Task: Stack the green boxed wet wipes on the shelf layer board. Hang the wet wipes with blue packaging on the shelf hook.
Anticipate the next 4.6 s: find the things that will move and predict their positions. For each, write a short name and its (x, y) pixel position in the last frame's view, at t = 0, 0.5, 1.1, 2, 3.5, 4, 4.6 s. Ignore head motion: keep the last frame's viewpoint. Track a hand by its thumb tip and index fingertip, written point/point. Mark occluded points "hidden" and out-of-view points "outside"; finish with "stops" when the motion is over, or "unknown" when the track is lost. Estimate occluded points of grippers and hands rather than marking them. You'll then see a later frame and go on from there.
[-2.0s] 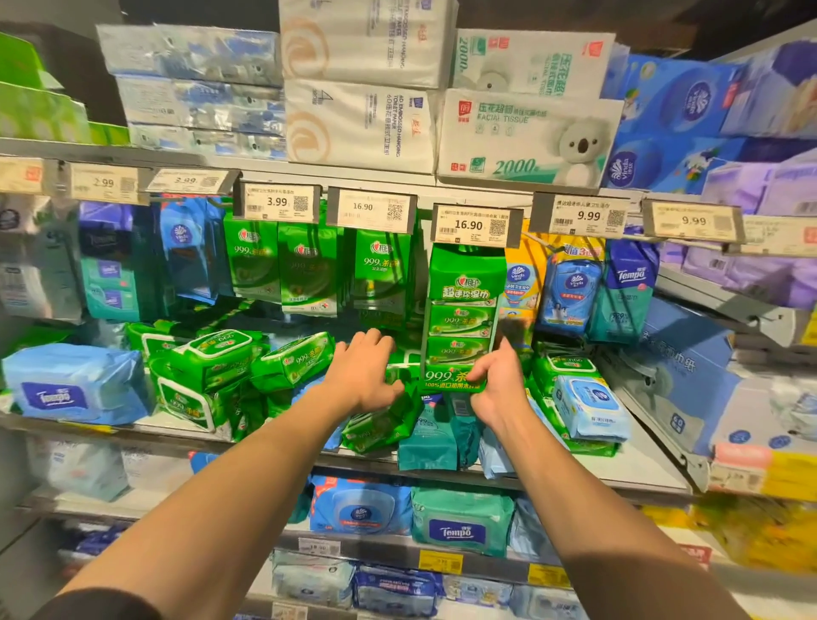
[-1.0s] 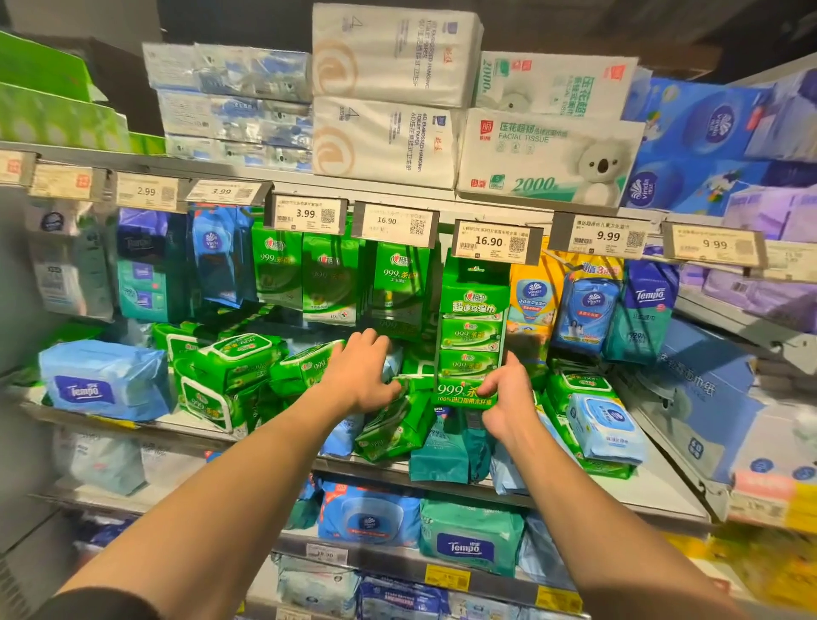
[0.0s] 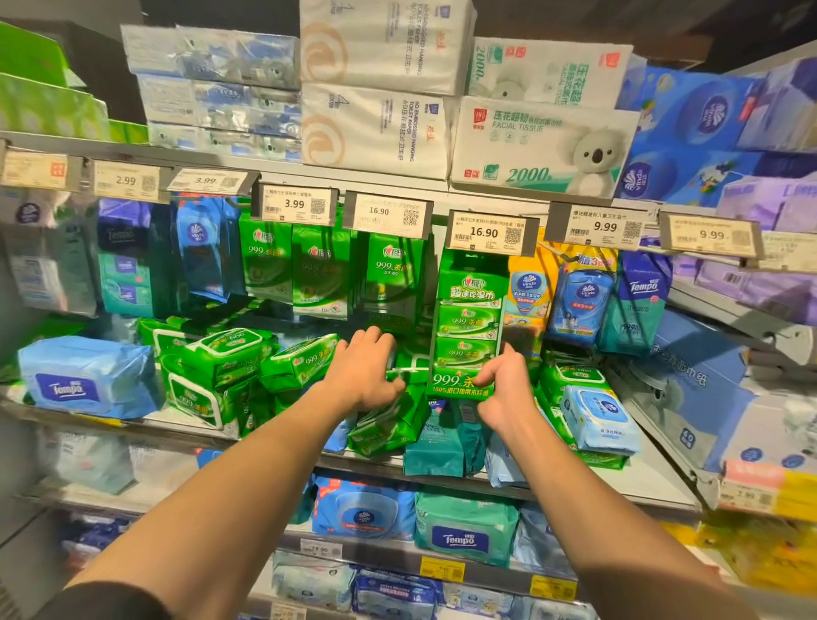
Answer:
tall green wet wipes multipack: (467, 325) (473, 319) (470, 308) (466, 295) stops
teal and blue Tempo wipes pack: (470, 437) (470, 437) (470, 437) (470, 437) (461, 418) (491, 422) (623, 443)
left hand: (404, 378)/(392, 345) (417, 380)/(406, 345) (413, 382)/(400, 345) (397, 377)/(383, 344) (422, 408)/(419, 366) (465, 458)/(450, 410) (425, 465)/(442, 431)

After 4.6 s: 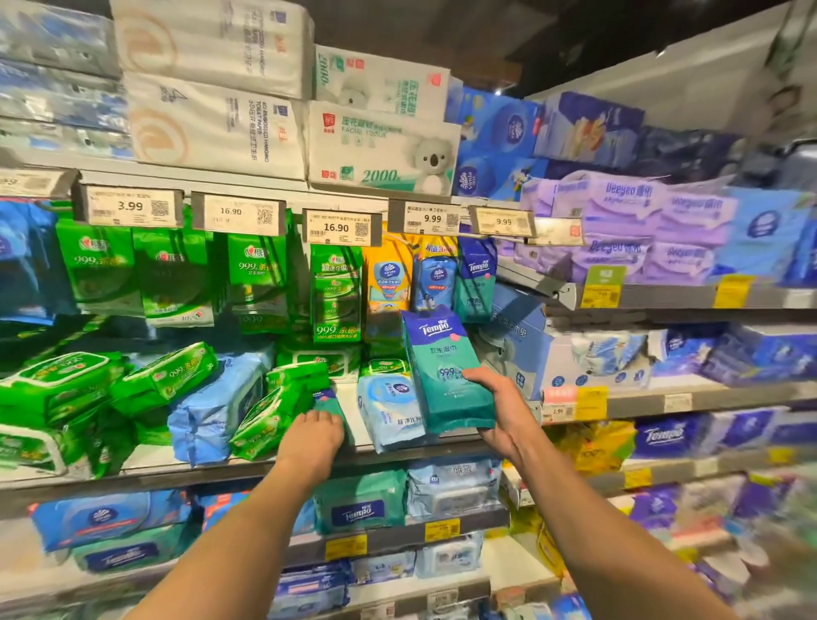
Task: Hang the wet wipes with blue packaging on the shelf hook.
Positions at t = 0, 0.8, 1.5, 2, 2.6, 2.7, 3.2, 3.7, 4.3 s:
teal and blue Tempo wipes pack: (447, 371) (459, 380) (438, 385) (453, 385) (455, 374) (455, 374) (475, 346) (564, 323) (574, 310)
teal and blue Tempo wipes pack: (329, 412) (333, 414) (354, 432) (348, 444) (355, 450) (351, 449) (357, 374) (471, 335) (493, 328)
left hand: (316, 446)/(330, 412) (313, 450)/(326, 418) (376, 433)/(354, 424) (370, 433)/(338, 416) (395, 435)/(336, 415) (389, 438)/(339, 420) (380, 388)/(342, 341) (497, 364)/(440, 308) (520, 350)/(467, 301)
right hand: (458, 378)/(450, 373) (466, 389)/(457, 382) (445, 393)/(439, 384) (459, 391)/(453, 382) (463, 383)/(455, 372) (463, 384)/(456, 374) (481, 362)/(481, 344) (554, 342)/(548, 316) (552, 332)/(545, 300)

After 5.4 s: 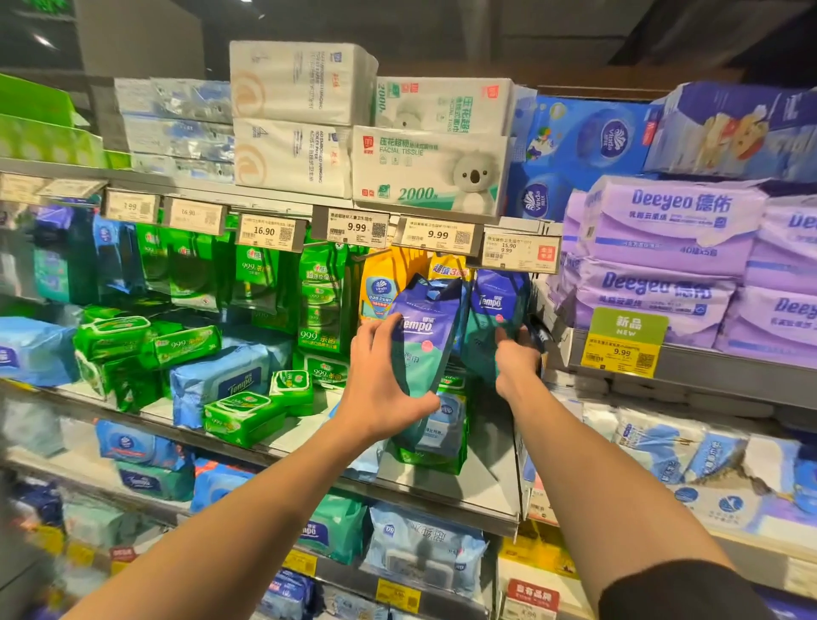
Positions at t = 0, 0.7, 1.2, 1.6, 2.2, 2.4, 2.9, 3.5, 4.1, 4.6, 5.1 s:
teal and blue Tempo wipes pack: (421, 352) (445, 349) (494, 338) (497, 334) (498, 336) (493, 328) (490, 329) (501, 329) stops
left hand: (436, 394)/(401, 316) (457, 401)/(425, 318) (511, 388)/(471, 302) (516, 383)/(477, 305) (518, 377)/(481, 301) (512, 371)/(472, 294) (507, 373)/(471, 292) (522, 371)/(483, 295) (514, 371)/(478, 290) (515, 377)/(486, 297) (522, 368)/(486, 304)
right hand: (498, 325)/(511, 323) (473, 335)/(499, 344) (473, 461)/(470, 472) (455, 495)/(464, 504) (444, 475)/(453, 482) (459, 455)/(473, 450) (456, 439)/(480, 398) (459, 458)/(489, 411) (444, 459)/(470, 406) (452, 459)/(475, 416) (456, 468)/(489, 412)

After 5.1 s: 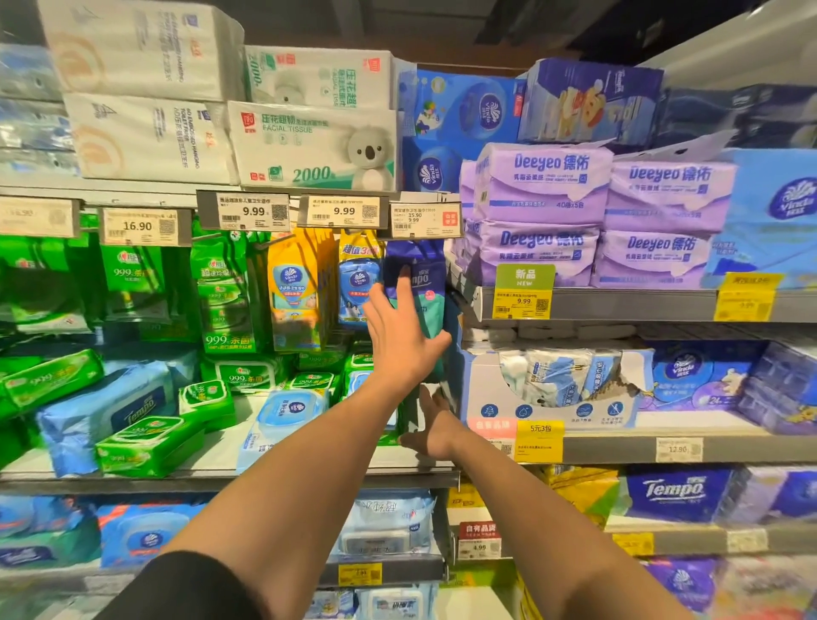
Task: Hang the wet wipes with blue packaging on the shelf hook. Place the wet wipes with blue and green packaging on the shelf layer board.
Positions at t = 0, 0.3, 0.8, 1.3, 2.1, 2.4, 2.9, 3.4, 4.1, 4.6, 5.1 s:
small light blue Vinda wipes pack: hidden hidden (381, 401) (371, 392) (299, 374) (221, 384) (205, 378) (196, 371) (198, 382) stops
large light blue Vinda wipes pack: (282, 426) (282, 426) (282, 426) (282, 426) (282, 426) (282, 426) (282, 426) (282, 426) (273, 431) (213, 428) (232, 425)
green lidded wet wipes pack: (149, 446) (149, 446) (149, 446) (149, 446) (135, 451) (157, 438) (143, 439) (160, 430) (159, 439) (129, 451) (142, 447)
left hand: (445, 331)/(403, 276) (434, 323)/(395, 269) (416, 342)/(397, 279) (287, 382)/(260, 341) (156, 441)/(138, 406) (165, 445)/(147, 406) (131, 445)/(126, 393) (169, 436)/(150, 392) (160, 465)/(157, 406) (108, 485)/(119, 432) (121, 483)/(134, 430)
right hand: (399, 439)/(420, 380) (401, 432)/(427, 378) (404, 437)/(422, 389) (335, 395)/(382, 381) (272, 397)/(309, 367) (196, 406)/(233, 367) (176, 397)/(208, 372) (161, 379)/(233, 360) (236, 448)/(312, 409) (180, 437)/(250, 408) (183, 437)/(259, 419)

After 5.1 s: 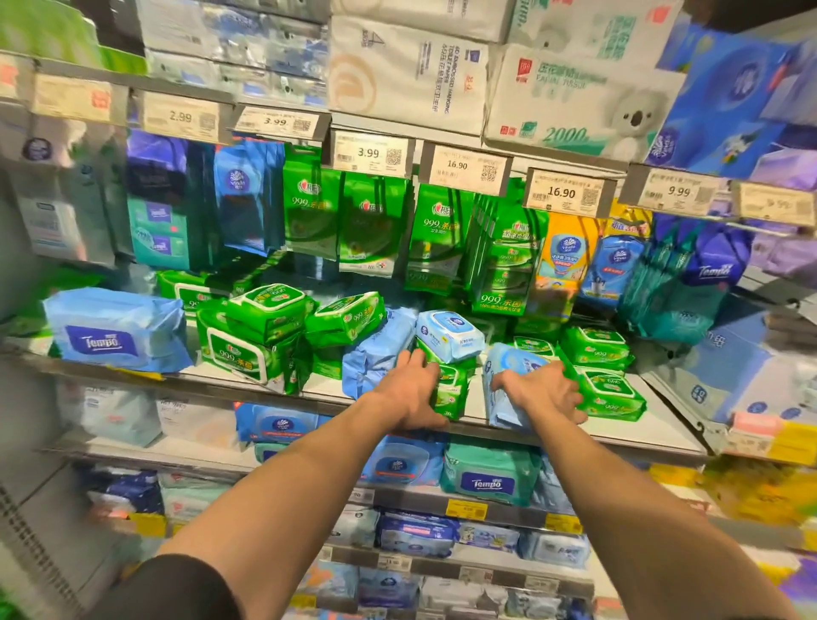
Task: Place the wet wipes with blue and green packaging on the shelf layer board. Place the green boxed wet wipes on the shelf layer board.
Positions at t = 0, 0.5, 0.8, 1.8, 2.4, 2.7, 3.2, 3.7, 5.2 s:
large light blue Vinda wipes pack: (517, 384) (495, 383) (497, 384) hidden (491, 381) stops
green lidded wet wipes pack: (444, 391) (447, 388) (448, 388) (402, 390) (435, 394) (527, 385) (575, 356) (554, 345) (541, 340)
green lidded wet wipes pack: (345, 318) (345, 318) (345, 318) (346, 319) (420, 296) (615, 352) (621, 366) (612, 369) (608, 366)
left hand: (448, 422)/(431, 375) (448, 419)/(436, 366) (438, 421)/(438, 368) (385, 415)/(389, 358) (424, 422)/(425, 365) (521, 418)/(520, 356) (582, 387)/(566, 343) (552, 352)/(552, 335) (452, 373)/(438, 373)
right hand: (489, 389)/(544, 382) (471, 362)/(518, 367) (490, 355)/(517, 368) (326, 339)/(362, 286) (417, 320)/(442, 268) (609, 373)/(652, 342) (616, 385)/(659, 369) (598, 389)/(650, 365) (520, 416)/(502, 368)

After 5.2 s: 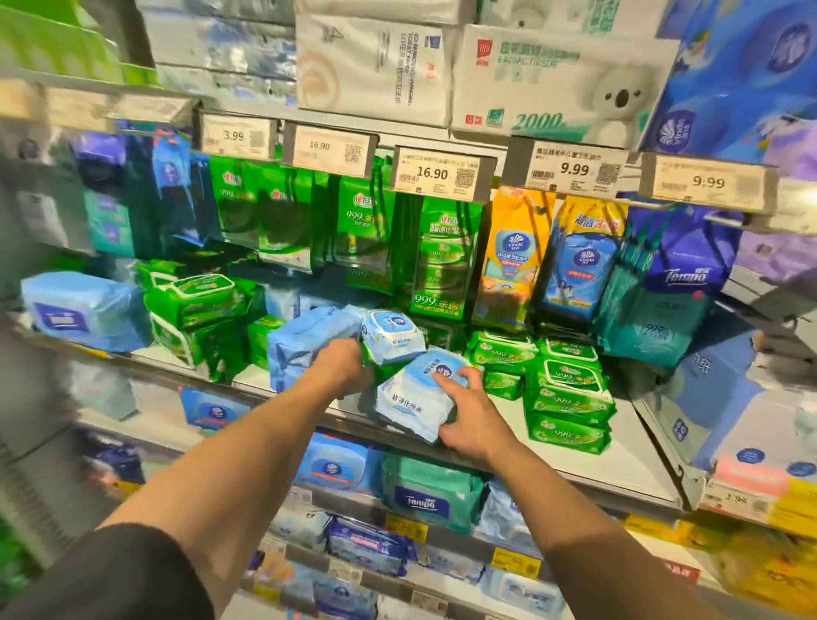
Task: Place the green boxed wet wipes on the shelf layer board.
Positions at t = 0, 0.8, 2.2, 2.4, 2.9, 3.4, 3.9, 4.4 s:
large light blue Vinda wipes pack: (421, 392) (421, 392) (390, 374) (381, 372) stops
green lidded wet wipes pack: (378, 367) (386, 365) (267, 298) (233, 291) (81, 244) (48, 251) (229, 264) (479, 377)
green lidded wet wipes pack: (194, 297) (194, 297) (194, 297) (194, 297) (194, 297) (179, 302) (348, 317) (568, 430)
left hand: (371, 376)/(355, 375) (374, 368)/(367, 366) (259, 277)/(233, 284) (220, 269)/(205, 278) (74, 229)/(51, 235) (55, 236)/(6, 241) (221, 248)/(197, 257) (452, 354)/(434, 361)
right hand: (437, 431)/(435, 376) (435, 437)/(434, 374) (331, 389)/(378, 346) (288, 362)/(326, 322) (137, 318)/(228, 268) (147, 323)/(196, 284) (305, 344)/(356, 298) (539, 450)/(608, 421)

